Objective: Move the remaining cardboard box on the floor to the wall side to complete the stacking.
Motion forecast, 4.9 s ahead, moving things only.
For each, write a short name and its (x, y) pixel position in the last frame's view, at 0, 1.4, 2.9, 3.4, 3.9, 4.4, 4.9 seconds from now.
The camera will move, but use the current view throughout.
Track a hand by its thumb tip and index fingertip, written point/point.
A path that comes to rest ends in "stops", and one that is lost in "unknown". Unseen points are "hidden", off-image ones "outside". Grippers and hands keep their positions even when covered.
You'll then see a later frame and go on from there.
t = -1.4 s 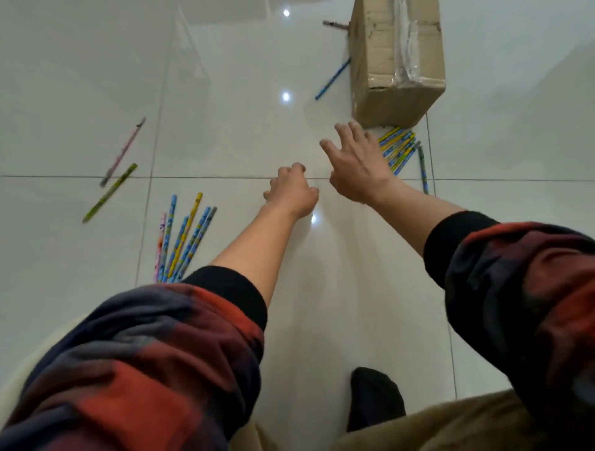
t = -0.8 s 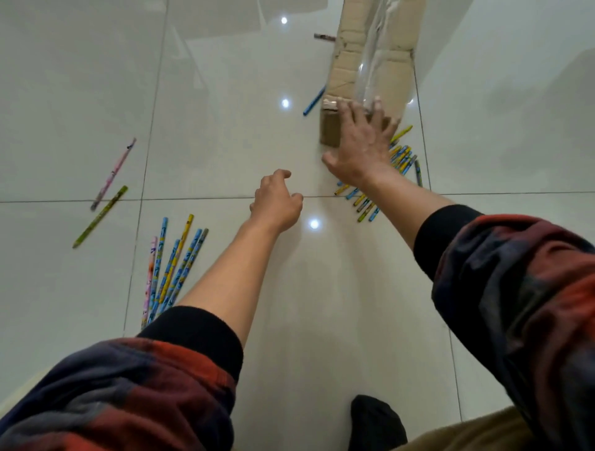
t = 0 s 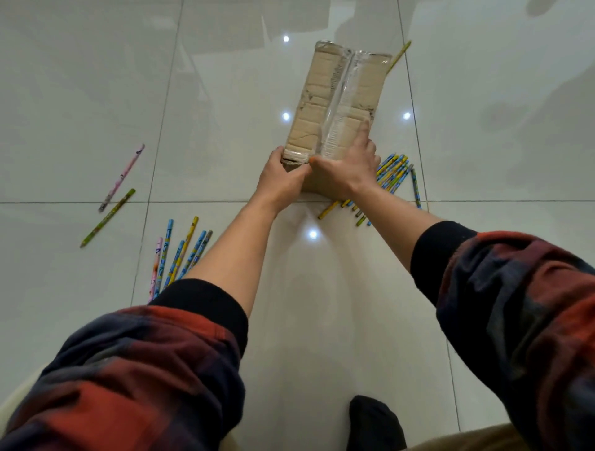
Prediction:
small taped cardboard box: (337, 112) (87, 184) hidden hidden hidden hidden hidden
left hand: (315, 165)/(295, 153) (63, 214)/(128, 209) unknown
right hand: (311, 157)/(367, 120) (142, 169)/(138, 190) unknown

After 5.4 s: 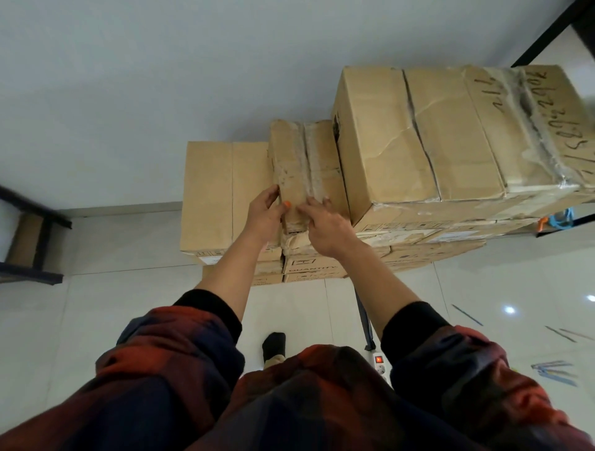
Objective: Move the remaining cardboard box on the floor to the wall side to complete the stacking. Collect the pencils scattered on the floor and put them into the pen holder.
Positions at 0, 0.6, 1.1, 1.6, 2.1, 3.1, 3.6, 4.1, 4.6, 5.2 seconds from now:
small taped cardboard box: (307, 172) (307, 169) (308, 186) (308, 186) (308, 186) hidden hidden hidden hidden hidden
bunch of colorful pencils: (480, 344) (480, 344) (480, 344) (480, 344) (480, 344) (480, 344) (480, 344) (483, 345) (470, 337) (473, 318)
left hand: (286, 207)/(279, 190) (283, 204)/(277, 193) (325, 288)/(330, 286) (425, 396)/(417, 386) outside/(520, 446) outside (517, 366)/(512, 360) (481, 349)/(485, 341) (471, 338)/(475, 334) (476, 320)/(479, 317)
right hand: (312, 221)/(298, 205) (316, 224)/(302, 206) (373, 299)/(364, 280) (450, 396)/(444, 373) outside outside (529, 379)/(523, 369) (501, 370)/(502, 357) (507, 366)/(504, 358) (504, 359)/(498, 352)

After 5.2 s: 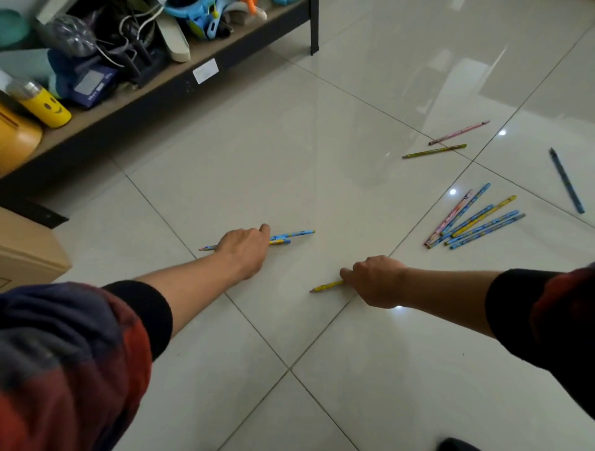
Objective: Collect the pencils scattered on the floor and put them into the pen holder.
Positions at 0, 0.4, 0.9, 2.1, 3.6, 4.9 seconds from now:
bunch of colorful pencils: (253, 243) (261, 239) (324, 220) (439, 212) (459, 208) (395, 163)
handful of blue and yellow pencils: (349, 280) (348, 272) (396, 293) (504, 240) (508, 232) (482, 188)
left hand: (254, 243)/(261, 231) (258, 240)/(265, 234) (324, 230)/(319, 222) (443, 213)/(432, 211) (468, 226)/(446, 205) (391, 169)/(383, 166)
right hand: (359, 278)/(347, 269) (347, 275)/(343, 262) (396, 296)/(384, 279) (503, 231)/(484, 221) (510, 241)/(504, 231) (472, 181)/(463, 175)

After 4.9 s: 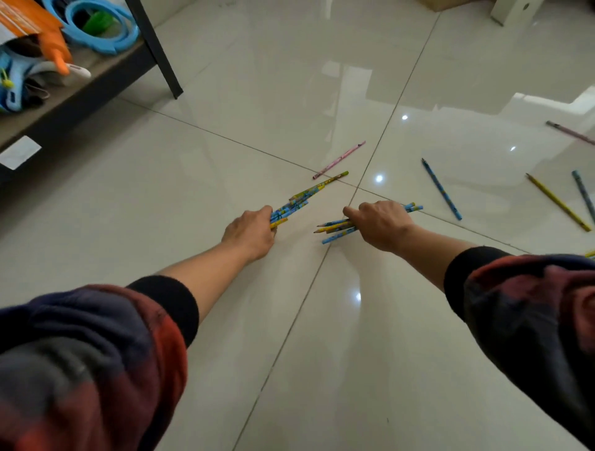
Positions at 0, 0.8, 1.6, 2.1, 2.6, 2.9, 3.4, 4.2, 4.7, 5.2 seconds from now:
bunch of colorful pencils: (277, 214) (300, 173) (252, 180) (246, 178) (228, 190) (178, 203) outside outside outside hidden
handful of blue and yellow pencils: (367, 221) (370, 178) (354, 171) (303, 166) (256, 179) hidden hidden hidden hidden hidden
left hand: (273, 223)/(266, 220) (303, 186)/(292, 177) (248, 197)/(240, 198) (273, 175)/(256, 184) (268, 194)/(262, 197) (210, 209)/(206, 210) (47, 315)/(34, 333) outside unknown
right hand: (356, 216)/(349, 210) (361, 172)/(358, 164) (349, 169)/(348, 164) (281, 165)/(291, 173) (242, 149)/(215, 170) (170, 138)/(157, 180) outside outside unknown

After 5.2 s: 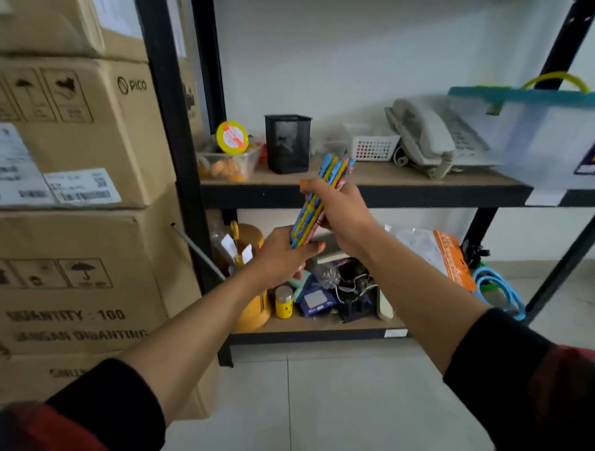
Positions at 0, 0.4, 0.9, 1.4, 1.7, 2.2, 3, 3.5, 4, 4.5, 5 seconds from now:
bunch of colorful pencils: (319, 205) (340, 133) (364, 68) (321, 89) (311, 117) (305, 123) (305, 123) (305, 123) (305, 123) hidden hidden
left hand: (324, 244)/(315, 246) (332, 191)/(327, 173) (296, 129)/(282, 96) (303, 144)/(276, 123) (300, 140)/(284, 131) (300, 141)/(283, 123) (316, 148)/(309, 139) (342, 311)/(339, 280) (372, 376)/(366, 350) outside outside
right hand: (301, 184)/(304, 195) (308, 131)/(308, 146) (346, 54)/(346, 66) (299, 79)/(301, 95) (289, 98)/(297, 107) (331, 47)/(331, 45) (381, 95)/(368, 110) (345, 268)/(361, 284) (372, 357)/(379, 353) outside outside

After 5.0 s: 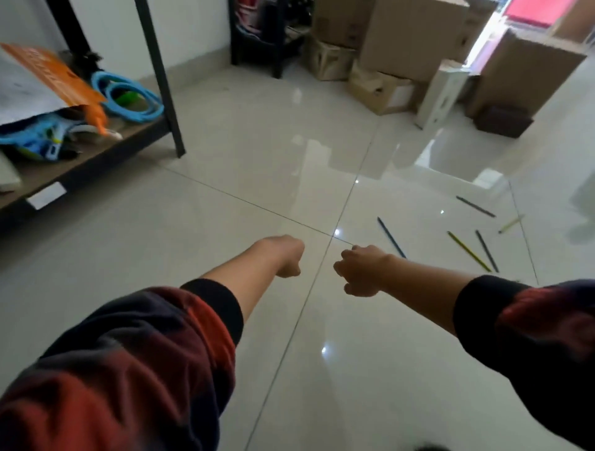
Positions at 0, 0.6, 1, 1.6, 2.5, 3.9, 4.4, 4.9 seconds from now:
blue patterned pencil: (391, 237) (391, 237) (391, 237) (391, 237) (416, 255) (493, 283) (476, 249) (453, 232)
small bunch of yellow and blue pencils: hidden (497, 291) (497, 291) (497, 291) (497, 291) (496, 279) (479, 246) (455, 228)
left hand: (294, 267)/(293, 258) (336, 313)/(338, 300) (392, 310)/(389, 293) (414, 272)/(411, 255) (407, 260)/(407, 251) (493, 284)/(482, 280) (485, 252)/(468, 247) (455, 231)/(445, 227)
right hand: (343, 280)/(342, 270) (388, 327)/(380, 314) (409, 315)/(396, 294) (450, 320)/(443, 306) (450, 314)/(446, 302) (521, 295)/(528, 291) (503, 267)/(507, 266) (485, 249)/(490, 249)

